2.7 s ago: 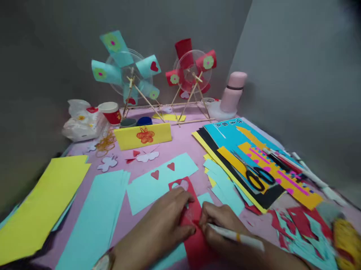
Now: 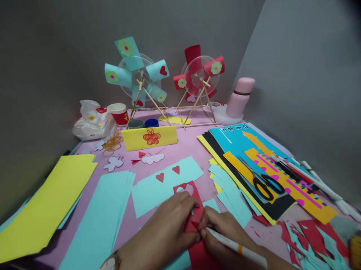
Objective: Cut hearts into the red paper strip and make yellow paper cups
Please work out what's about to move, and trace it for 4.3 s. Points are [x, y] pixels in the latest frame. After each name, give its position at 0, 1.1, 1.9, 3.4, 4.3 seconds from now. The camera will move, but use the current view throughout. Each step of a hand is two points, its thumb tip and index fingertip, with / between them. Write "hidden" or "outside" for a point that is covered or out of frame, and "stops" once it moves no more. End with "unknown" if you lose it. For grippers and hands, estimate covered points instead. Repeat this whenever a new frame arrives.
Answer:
white marker with red tip: [234, 246] [239, 244] [248, 232] outside [264, 242]
red paper strip with heart cutouts: [195, 225] [196, 226] [197, 225] [201, 238] [228, 199]
light blue paper strip with two red hearts: [182, 257] [182, 257] [182, 257] [182, 257] [184, 233]
left hand: [190, 233]/[199, 222] [190, 235]/[197, 224] [194, 237]/[200, 215] [196, 247]/[199, 220] [160, 265]/[153, 225]
right hand: [205, 234]/[208, 235] [208, 231]/[210, 234] [213, 213]/[217, 221] outside/[204, 247] [245, 224]/[240, 213]

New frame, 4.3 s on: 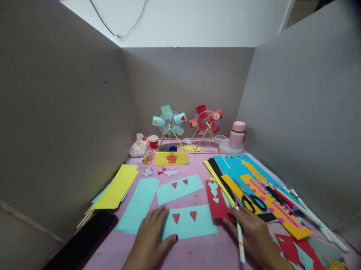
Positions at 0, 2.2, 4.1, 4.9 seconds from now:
white marker with red tip: [240, 234] [216, 194] [225, 186] [219, 190]
light blue paper strip with two red hearts: [187, 222] [188, 193] [174, 182] [178, 182]
left hand: [171, 234]/[169, 211] [179, 176]/[180, 175] [165, 179]/[165, 177] [143, 194]/[138, 191]
right hand: [227, 219]/[226, 214] [198, 178]/[199, 180] [214, 172]/[215, 181] [209, 175]/[209, 184]

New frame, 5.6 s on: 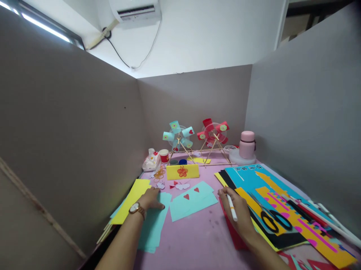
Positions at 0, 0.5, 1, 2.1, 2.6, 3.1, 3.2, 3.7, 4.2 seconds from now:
white marker with red tip: [232, 207] [229, 209] [231, 211] [234, 211] [231, 196] [241, 198] [246, 220] [247, 257] [215, 264]
red paper strip with heart cutouts: [232, 225] [232, 225] [232, 225] [232, 225] [232, 225] [232, 225] [232, 225] [233, 219] [193, 219]
plain light blue paper strip: [154, 222] [153, 220] [189, 211] hidden hidden hidden hidden [204, 237] [197, 237]
left hand: [162, 197]/[161, 192] [163, 194]/[162, 190] [177, 201]/[178, 202] unknown
right hand: [219, 190]/[220, 200] [215, 191]/[218, 201] [214, 202]/[215, 202] [228, 212]/[225, 198] [223, 194]/[223, 188] [237, 197]/[237, 196] [241, 220]/[241, 212] [251, 243]/[238, 238] [217, 244]/[209, 244]

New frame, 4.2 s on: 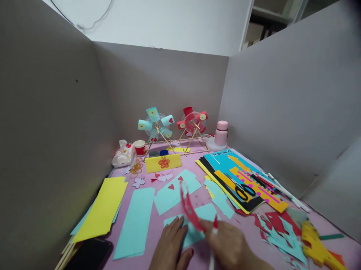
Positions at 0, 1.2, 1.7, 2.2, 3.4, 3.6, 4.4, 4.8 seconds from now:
white marker with red tip: [213, 246] [201, 221] [204, 223] [207, 232] [205, 234] [207, 239] [211, 239] [207, 239]
red paper strip with heart cutouts: [191, 211] [184, 216] [186, 212] [186, 218] [185, 216] [185, 221] [186, 225] [187, 218]
plain light blue paper strip: [192, 227] [192, 224] hidden hidden hidden hidden [185, 219] [185, 219]
left hand: [188, 247]/[190, 226] [183, 244]/[184, 221] unknown
right hand: [214, 227]/[204, 230] [191, 235]/[189, 216] [198, 237]/[190, 213] [200, 241]/[190, 221] [194, 232]/[191, 232] [196, 242]/[191, 239] [202, 251]/[192, 233] [198, 260]/[192, 229]

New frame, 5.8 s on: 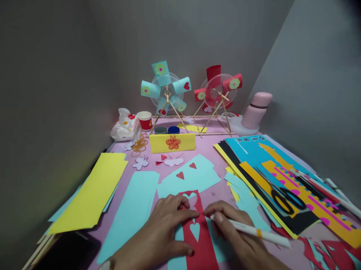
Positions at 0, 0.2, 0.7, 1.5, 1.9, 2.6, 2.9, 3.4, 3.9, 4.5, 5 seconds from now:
white marker with red tip: [251, 230] [237, 235] [234, 234] [240, 238] [220, 194] [215, 199] [213, 192] [218, 196] [206, 190] [205, 185] [218, 203]
red paper strip with heart cutouts: [196, 230] [196, 229] [196, 229] [196, 228] [195, 225] [194, 223] [193, 221] stops
light blue paper strip with two red hearts: [187, 175] [187, 175] [187, 175] [187, 175] [187, 176] [193, 165] [192, 165] stops
left hand: [189, 259]/[202, 218] [189, 259]/[202, 218] [190, 256]/[201, 221] [189, 257]/[201, 220] [193, 249]/[199, 215] [188, 216]/[196, 214] stops
right hand: [216, 216]/[209, 225] [205, 225]/[212, 237] [205, 225]/[209, 234] [206, 217]/[208, 226] [217, 183]/[206, 177] [215, 188]/[202, 176] [211, 183]/[200, 173] [214, 187]/[204, 183] [204, 184]/[194, 178] [203, 180]/[195, 178] [213, 194]/[201, 191]

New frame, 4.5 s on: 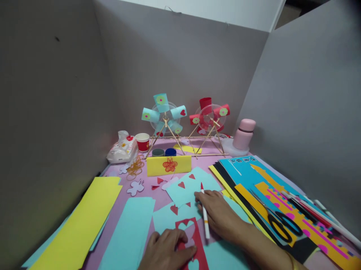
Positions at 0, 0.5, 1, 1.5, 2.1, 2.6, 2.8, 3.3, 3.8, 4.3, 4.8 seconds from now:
white marker with red tip: [205, 212] [219, 234] outside outside outside outside outside outside outside outside outside
red paper strip with heart cutouts: [192, 254] [193, 256] [197, 268] [198, 269] stops
left hand: [186, 251]/[195, 247] [186, 252]/[195, 249] outside/[200, 255] outside/[193, 266] outside/[202, 258] outside/[203, 256] outside/[201, 259] outside/[203, 257] outside/[204, 255] outside/[204, 255] outside/[205, 258]
right hand: [202, 206]/[194, 203] [213, 222]/[200, 219] [210, 249]/[211, 269] [205, 268]/outside [207, 266]/outside [207, 266]/outside [206, 266]/outside [205, 263]/outside stops

